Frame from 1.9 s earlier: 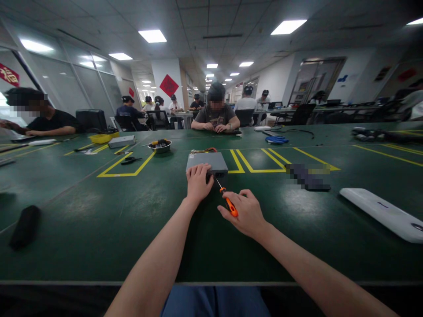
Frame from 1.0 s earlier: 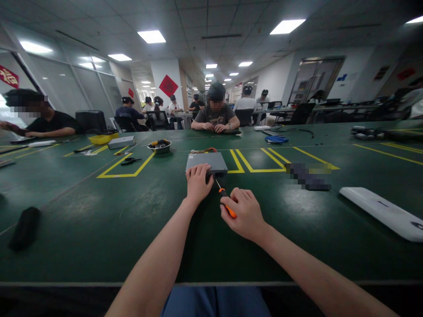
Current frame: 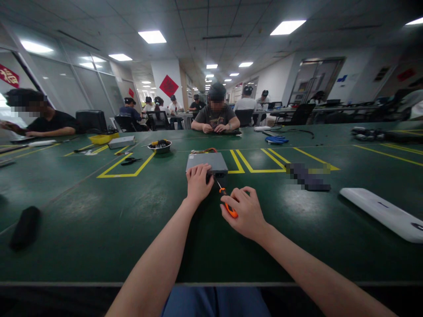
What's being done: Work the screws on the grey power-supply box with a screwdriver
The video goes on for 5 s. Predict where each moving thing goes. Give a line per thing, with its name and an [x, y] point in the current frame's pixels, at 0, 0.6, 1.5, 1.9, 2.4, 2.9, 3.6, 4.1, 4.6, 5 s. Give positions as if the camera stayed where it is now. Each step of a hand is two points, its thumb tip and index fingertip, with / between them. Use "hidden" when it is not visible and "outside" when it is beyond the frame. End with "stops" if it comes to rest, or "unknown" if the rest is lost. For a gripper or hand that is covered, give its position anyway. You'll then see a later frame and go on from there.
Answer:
orange and black screwdriver: [227, 199] [227, 199] [237, 194] stops
right hand: [224, 204]/[222, 200] [226, 206]/[222, 201] [236, 199]/[235, 195] [235, 199]/[236, 195] [234, 198]/[236, 193] [234, 200]/[234, 198] [235, 199]/[235, 194] [236, 198]/[236, 194] [236, 199]/[236, 193] [236, 203]/[234, 199]

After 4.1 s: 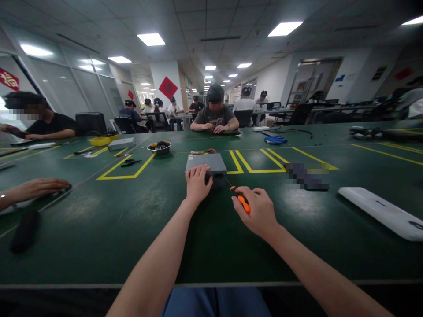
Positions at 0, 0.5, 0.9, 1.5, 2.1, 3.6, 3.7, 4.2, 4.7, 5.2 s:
orange and black screwdriver: [237, 195] [237, 194] [238, 197] [226, 199] [225, 199] [220, 204] [220, 204] [221, 205] [226, 204] [237, 199]
left hand: [211, 177]/[211, 169] [210, 177]/[211, 169] [211, 177]/[211, 169] [211, 177]/[211, 169] [211, 178]/[211, 169] [207, 180]/[206, 172] [206, 181]/[206, 172] stops
right hand: [235, 199]/[235, 194] [235, 199]/[235, 193] [235, 203]/[234, 199] [226, 205]/[224, 200] [225, 207]/[222, 203] [214, 215]/[214, 205] [216, 212]/[215, 204] [217, 212]/[214, 205] [225, 212]/[222, 208] [234, 204]/[232, 201]

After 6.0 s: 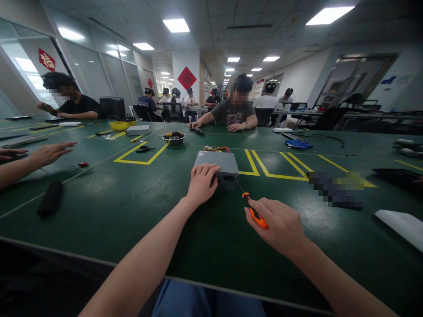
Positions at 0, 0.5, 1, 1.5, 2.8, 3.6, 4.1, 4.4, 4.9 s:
orange and black screwdriver: [251, 204] [251, 204] [250, 203] [244, 205] [247, 204] [249, 205] [247, 206] [253, 200] [234, 207]
right hand: [249, 209]/[249, 206] [249, 209]/[250, 202] [249, 206]/[252, 206] [242, 212]/[242, 215] [241, 210]/[242, 204] [245, 209]/[246, 207] [239, 213]/[241, 208] [249, 205]/[248, 200] [236, 217]/[231, 212]

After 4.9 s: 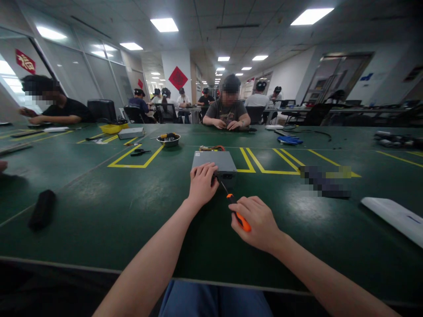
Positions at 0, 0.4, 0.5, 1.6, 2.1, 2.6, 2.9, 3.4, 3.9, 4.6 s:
right hand: [236, 214]/[232, 210] [235, 211]/[231, 207] [235, 211]/[232, 207] [233, 209]/[232, 209] [231, 209]/[232, 198] [232, 213]/[230, 213] [233, 209]/[233, 202] [231, 210]/[231, 201] [231, 212]/[229, 207] [231, 208]/[232, 197]

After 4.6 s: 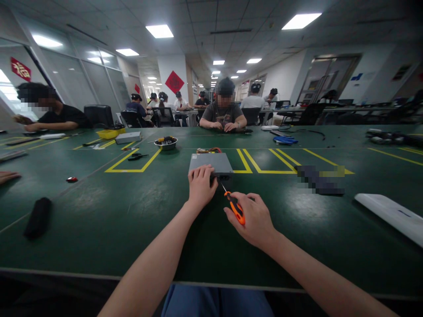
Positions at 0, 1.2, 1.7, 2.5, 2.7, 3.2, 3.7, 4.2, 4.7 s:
orange and black screwdriver: [232, 202] [232, 202] [228, 205] [245, 201] stops
right hand: [227, 209]/[228, 198] [225, 211]/[227, 200] [229, 214]/[225, 212] [244, 208]/[241, 205] [243, 207]/[241, 204] [243, 208]/[242, 206] [240, 206]/[240, 200] stops

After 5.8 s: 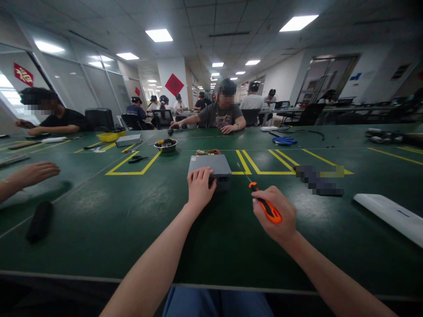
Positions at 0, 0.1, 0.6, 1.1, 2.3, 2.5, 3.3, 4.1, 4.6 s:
orange and black screwdriver: [259, 195] [259, 180] [240, 178] [255, 172] [247, 173] [253, 178] [253, 216] [248, 214] [252, 214]
grey power-supply box: [210, 169] [210, 169] [211, 173] [217, 172] [215, 177] stops
left hand: [214, 180]/[215, 173] [213, 179]/[214, 170] [193, 170]/[191, 169] [197, 167]/[196, 161] [217, 183]/[214, 170] [224, 190]/[223, 176] [220, 187]/[222, 177] stops
right hand: [253, 201]/[250, 194] [253, 190]/[249, 183] [236, 180]/[237, 177] [249, 175]/[253, 169] [246, 180]/[244, 175] [252, 183]/[257, 174] [257, 226]/[254, 215] [247, 224]/[247, 219] [253, 218]/[253, 214]

